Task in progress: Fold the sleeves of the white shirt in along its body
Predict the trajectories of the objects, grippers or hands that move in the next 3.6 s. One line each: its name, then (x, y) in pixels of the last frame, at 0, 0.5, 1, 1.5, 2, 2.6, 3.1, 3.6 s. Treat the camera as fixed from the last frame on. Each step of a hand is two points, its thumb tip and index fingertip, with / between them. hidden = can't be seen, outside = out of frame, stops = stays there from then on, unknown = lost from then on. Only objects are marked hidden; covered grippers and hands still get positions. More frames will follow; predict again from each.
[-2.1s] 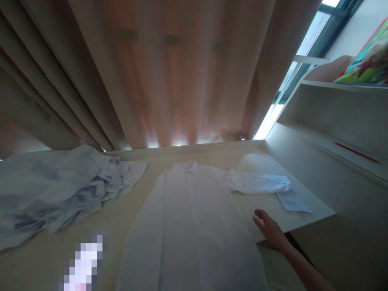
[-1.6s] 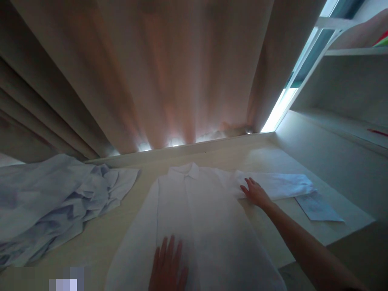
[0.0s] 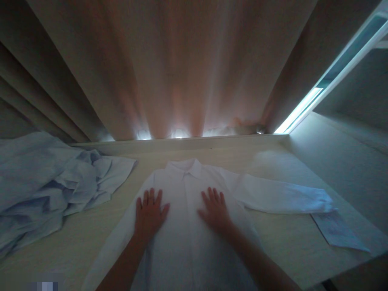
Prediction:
white long-sleeved collared shirt: (188, 233) (188, 233) (188, 233) (188, 233) (174, 224) (176, 230) (183, 231) (195, 230)
creased sheet of paper: (337, 230) (337, 230) (337, 230) (362, 231) (365, 237) (351, 232) stops
left hand: (166, 205)/(160, 192) (161, 202)/(155, 189) (205, 207)/(202, 194) (207, 211)/(203, 196) (207, 210)/(203, 196) (229, 201)/(223, 188) (230, 202)/(224, 188) (230, 203)/(227, 191)
right hand: (198, 211)/(202, 193) (198, 208)/(202, 190) (314, 238)/(321, 234) (327, 225)/(336, 228) (319, 204)/(327, 209) (321, 203)/(333, 203) (327, 189)/(330, 185) (327, 176)/(332, 170)

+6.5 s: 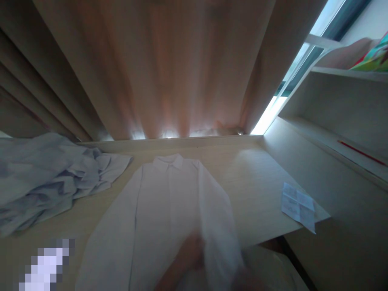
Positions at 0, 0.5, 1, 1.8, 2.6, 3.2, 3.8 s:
left hand: (209, 242)/(206, 241) (146, 288)/(153, 290) unknown

